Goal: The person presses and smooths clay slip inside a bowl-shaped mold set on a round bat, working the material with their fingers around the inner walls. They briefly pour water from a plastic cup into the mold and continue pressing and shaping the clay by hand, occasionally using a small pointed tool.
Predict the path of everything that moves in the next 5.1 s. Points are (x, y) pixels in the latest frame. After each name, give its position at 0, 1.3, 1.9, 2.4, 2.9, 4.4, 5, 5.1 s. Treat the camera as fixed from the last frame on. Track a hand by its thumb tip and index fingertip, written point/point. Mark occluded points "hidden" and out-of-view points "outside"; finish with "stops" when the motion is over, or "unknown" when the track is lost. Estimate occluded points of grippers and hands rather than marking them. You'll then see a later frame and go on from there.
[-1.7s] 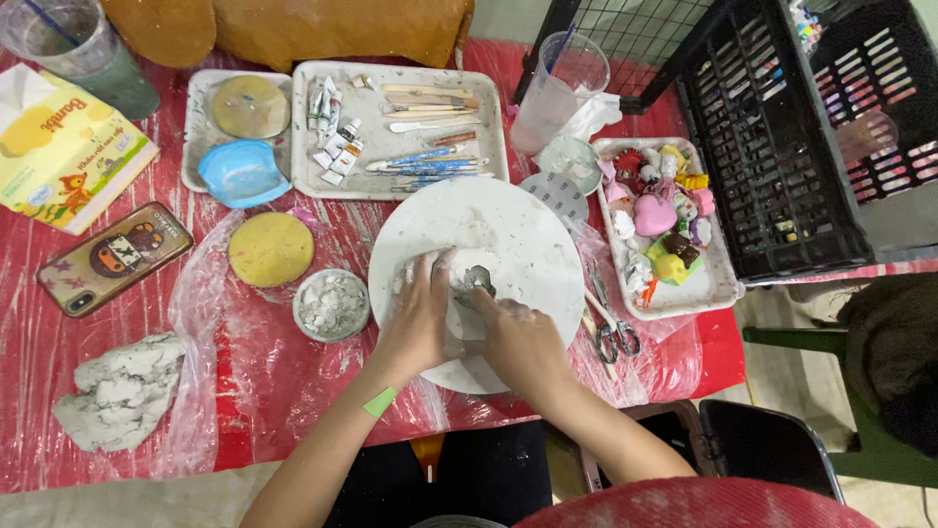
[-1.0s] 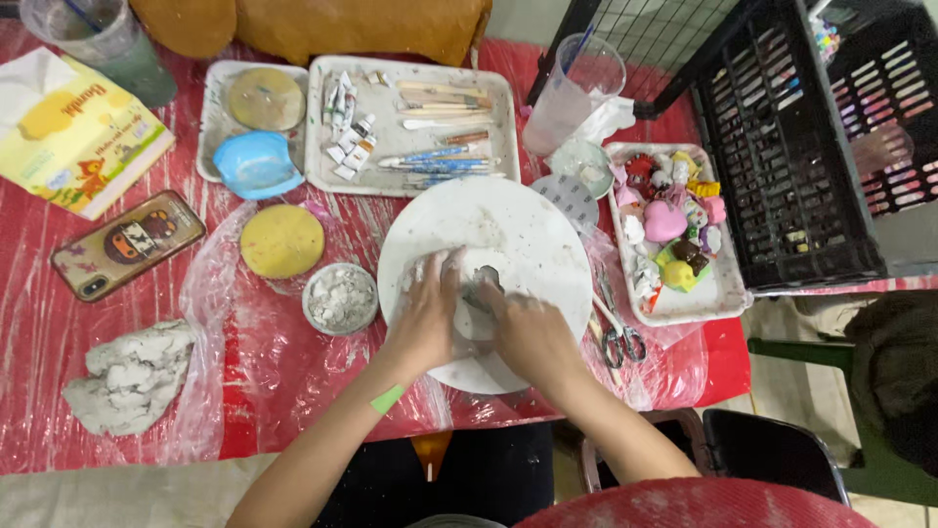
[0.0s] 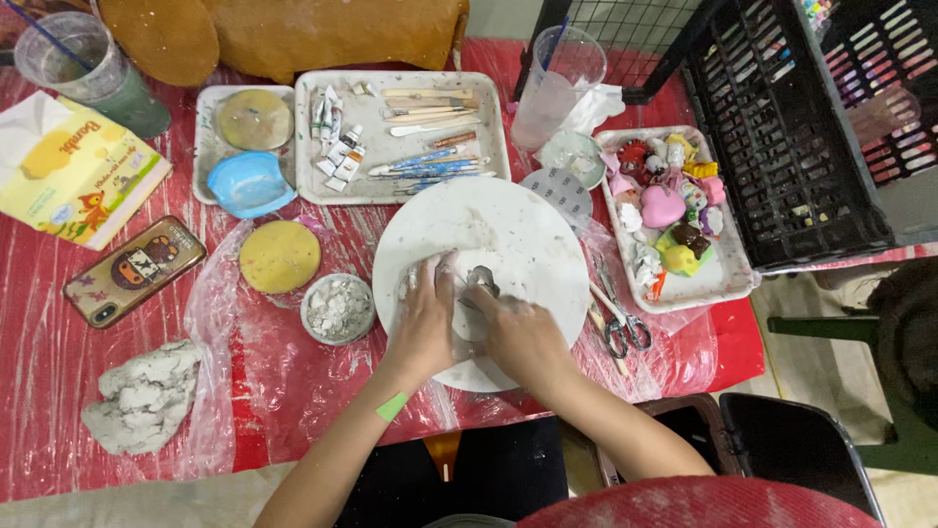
wire loop sculpting tool: (478, 298) (481, 296) (486, 290) (492, 288) (488, 284) (524, 302) stops
left hand: (483, 351)/(451, 253) (482, 349)/(451, 251) (492, 352)/(455, 246) (493, 352)/(457, 247) (491, 349)/(456, 247) (509, 351)/(494, 276) (499, 333)/(478, 267) (515, 363)/(514, 296)
right hand: (489, 334)/(475, 290) (481, 335)/(477, 290) (501, 307)/(479, 279) (500, 303)/(485, 285) (499, 300)/(476, 292) (534, 316)/(528, 301) stops

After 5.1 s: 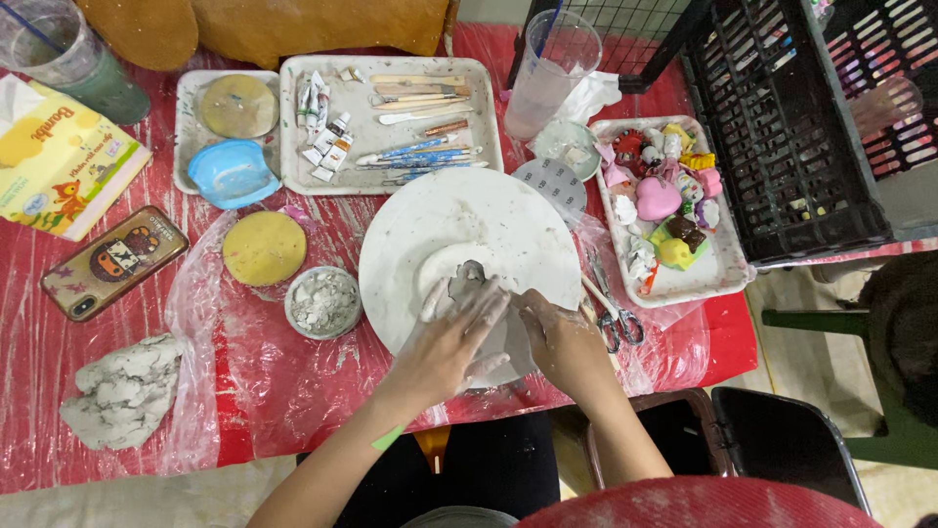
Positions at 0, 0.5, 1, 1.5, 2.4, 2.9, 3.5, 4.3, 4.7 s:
wire loop sculpting tool: (517, 301) (514, 296) (518, 295) (511, 287) (507, 284) (511, 285) (511, 284) (507, 275) (504, 273)
left hand: (507, 356)/(506, 288) (491, 341)/(452, 235) (488, 341)/(455, 238) (492, 341)/(457, 237) (489, 338)/(458, 236) (490, 337)/(457, 232) (482, 339)/(455, 233) (487, 338)/(460, 229) (486, 343)/(464, 236)
right hand: (525, 316)/(524, 299) (536, 321)/(517, 295) (544, 316)/(521, 285) (535, 316)/(513, 288) (532, 313)/(511, 283) (527, 303)/(504, 279) (532, 304)/(513, 284) (529, 298)/(505, 272) (514, 289)/(503, 270)

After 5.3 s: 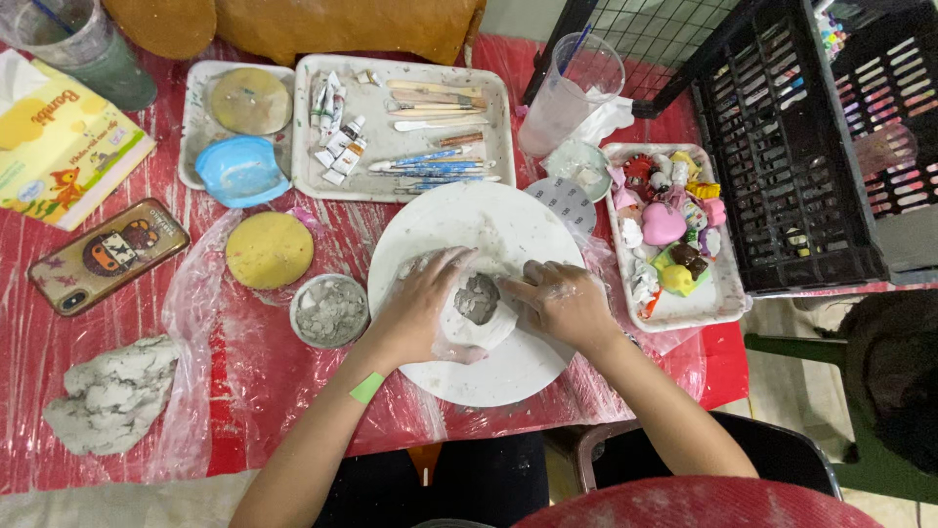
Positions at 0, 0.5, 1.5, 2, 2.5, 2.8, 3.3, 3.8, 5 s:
right hand: (525, 305)/(505, 283) (512, 296)/(500, 275) (507, 316)/(492, 293) (508, 300)/(501, 281) (500, 307)/(485, 284) (518, 310)/(503, 283) (524, 304)/(509, 275) (507, 303)/(496, 275) (504, 313)/(493, 294)

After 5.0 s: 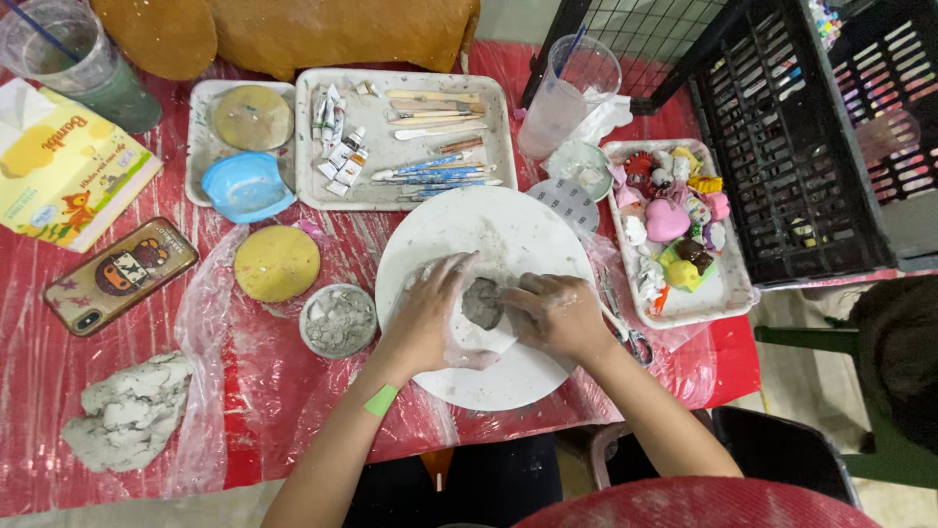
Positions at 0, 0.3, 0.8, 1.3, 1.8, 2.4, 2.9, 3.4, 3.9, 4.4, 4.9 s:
wire loop sculpting tool: (504, 298) (500, 296) (495, 300) (515, 287) (475, 300) (485, 325) (485, 318) (478, 310) (485, 306) (496, 330) (485, 317)
left hand: (494, 364)/(472, 253) (496, 365)/(472, 252) (493, 357)/(471, 247) (496, 357)/(465, 249) (481, 365)/(466, 250) (474, 363)/(469, 253) (481, 366)/(470, 252) (487, 368)/(472, 256) (485, 368)/(472, 255) (483, 372)/(478, 260) (483, 376)/(480, 262)
right hand: (511, 315)/(499, 297) (508, 317)/(497, 289) (500, 321)/(492, 304) (512, 297)/(516, 288) (490, 336)/(474, 290) (484, 350)/(480, 309) (476, 357)/(486, 322) (497, 332)/(478, 307) (497, 318)/(487, 302) (523, 349)/(489, 329) (501, 341)/(485, 312)

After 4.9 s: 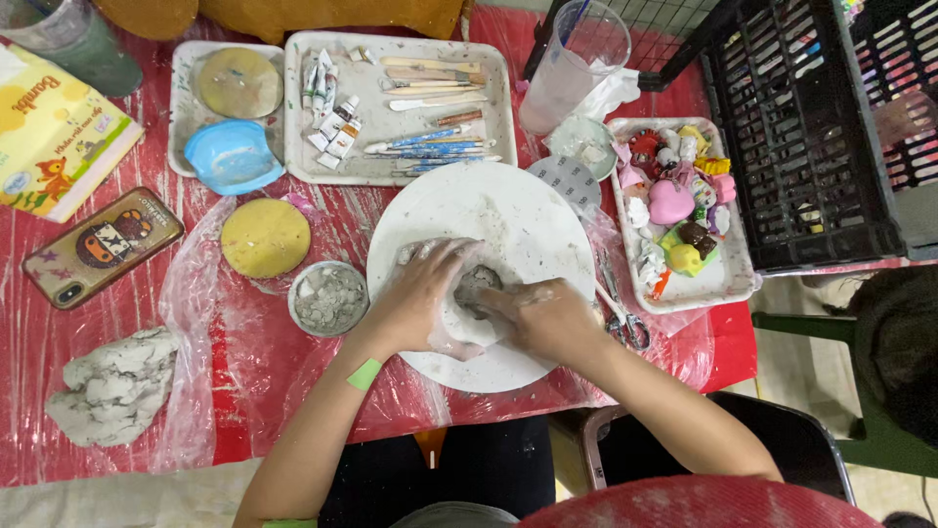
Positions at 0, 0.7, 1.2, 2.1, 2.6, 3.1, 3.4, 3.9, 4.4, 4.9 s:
round white plaster mold: (476, 295) (476, 297) (481, 299) (494, 295) (487, 297) (491, 298) (493, 297) (490, 298) (489, 290) (440, 240)
wire loop sculpting tool: (481, 298) (509, 310) (531, 293) (539, 287) (516, 285) (544, 281) (539, 281) (512, 283) (547, 281) (564, 249)
left hand: (477, 357)/(477, 242) (479, 356)/(470, 242) (488, 368)/(469, 247) (500, 358)/(484, 239) (491, 359)/(488, 239) (482, 363)/(488, 243) (483, 362)/(493, 242) (479, 361)/(491, 245) (474, 348)/(478, 235) (435, 268)/(420, 189)
right hand: (496, 323)/(481, 292) (525, 332)/(507, 306) (553, 314)/(536, 292) (565, 304)/(543, 287) (541, 304)/(522, 281) (563, 282)/(532, 276) (545, 293)/(529, 281) (533, 302)/(513, 280) (550, 289)/(547, 280) (567, 264)/(565, 237)

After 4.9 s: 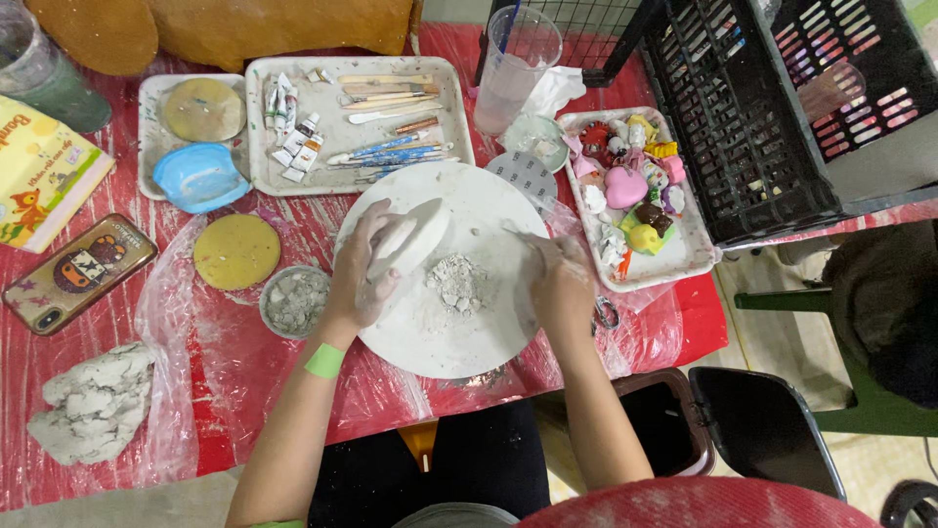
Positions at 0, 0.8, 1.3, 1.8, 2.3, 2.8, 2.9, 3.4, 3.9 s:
round white plaster mold: (409, 242) (508, 261) (528, 239) (509, 246) (463, 276) (467, 285) (465, 285) (462, 292) (461, 295)
wire loop sculpting tool: (532, 242) (566, 253) (582, 236) (566, 229) (514, 245) (544, 252) (524, 275) (523, 298) (517, 297)
left hand: (405, 268)/(387, 196) (440, 261)/(394, 189) (435, 253)/(426, 186) (415, 277)/(408, 205) (427, 318)/(397, 227) (474, 345)/(436, 233) (475, 350)/(442, 232) (466, 351)/(454, 248) (460, 356)/(455, 249)
right hand: (537, 256)/(532, 231) (544, 252)/(534, 246) (567, 230)/(553, 232) (549, 232)/(537, 220) (495, 251)/(491, 239) (542, 266)/(534, 243) (536, 286)/(525, 266) (551, 307)/(518, 290) (545, 315)/(515, 291)

